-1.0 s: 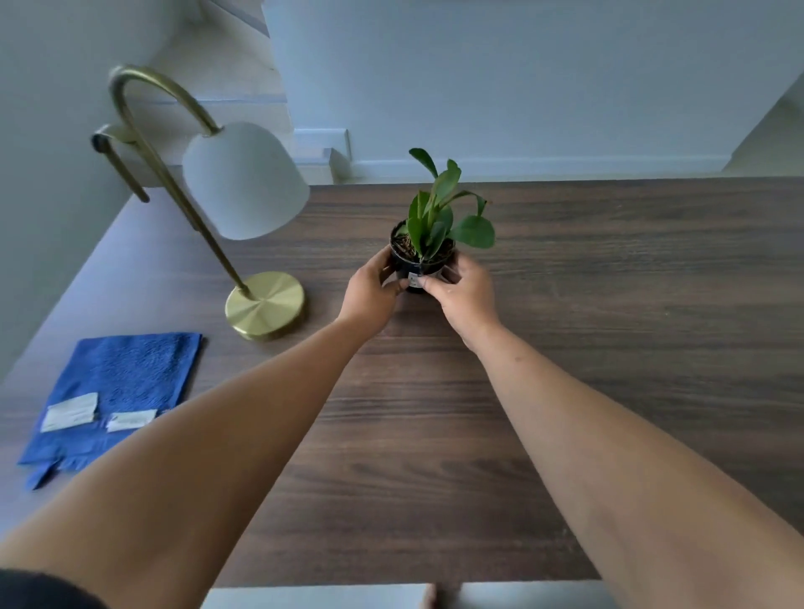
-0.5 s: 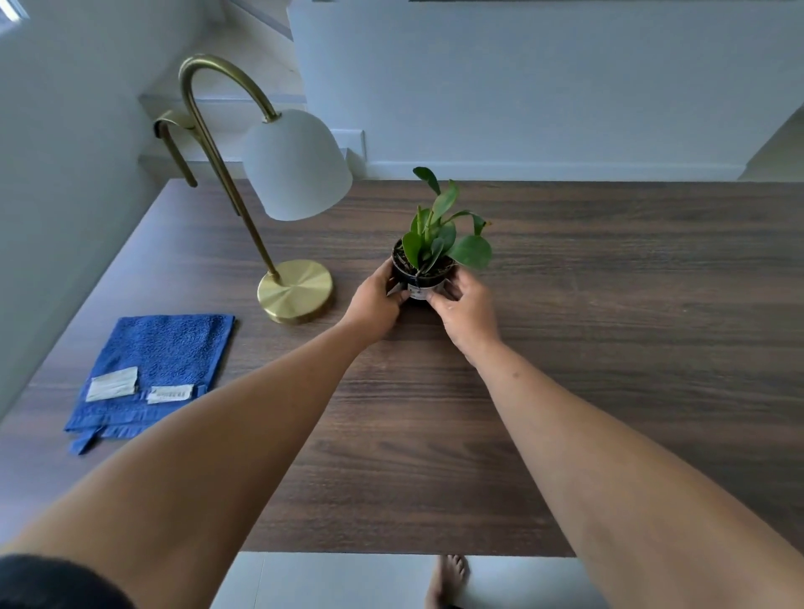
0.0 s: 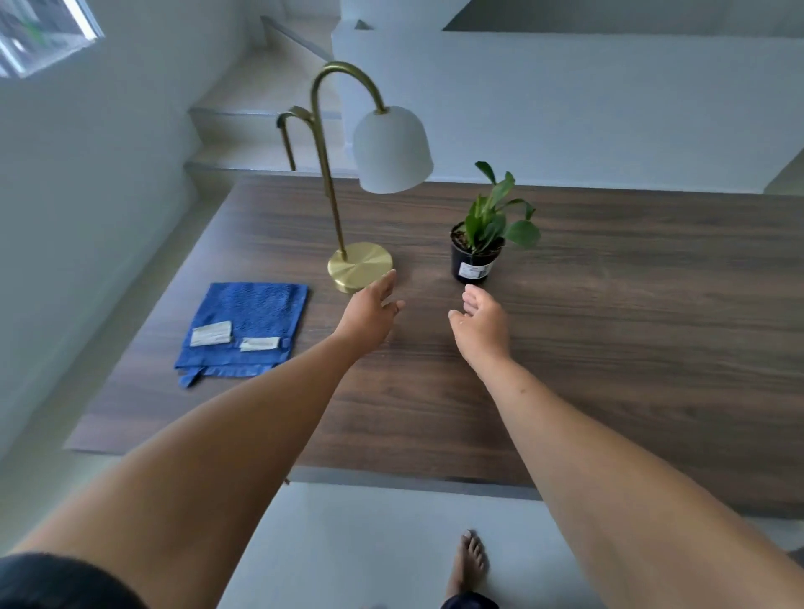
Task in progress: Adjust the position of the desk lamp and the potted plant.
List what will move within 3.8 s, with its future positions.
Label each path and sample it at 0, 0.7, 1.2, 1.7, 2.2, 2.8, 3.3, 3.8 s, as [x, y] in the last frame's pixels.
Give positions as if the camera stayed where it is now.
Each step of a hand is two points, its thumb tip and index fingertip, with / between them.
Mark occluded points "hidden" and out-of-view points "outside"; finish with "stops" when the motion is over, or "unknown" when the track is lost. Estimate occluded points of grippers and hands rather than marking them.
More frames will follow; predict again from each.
blue cloth with white tags: [245, 329] [252, 326] [259, 273] [220, 303] [175, 373] [174, 384] [162, 375] [162, 375]
left hand: [400, 302]/[389, 271] [230, 310]/[223, 287] [241, 259]/[234, 240] [202, 289]/[204, 264] [155, 358]/[153, 326] [153, 359]/[158, 332] [309, 331]/[304, 298] [355, 332]/[343, 302]
right hand: [453, 315]/[465, 289] [256, 315]/[274, 283] [264, 260]/[281, 237] [217, 300]/[250, 272] [169, 371]/[212, 328] [176, 373]/[213, 336] [360, 349]/[392, 320] [439, 345]/[462, 318]

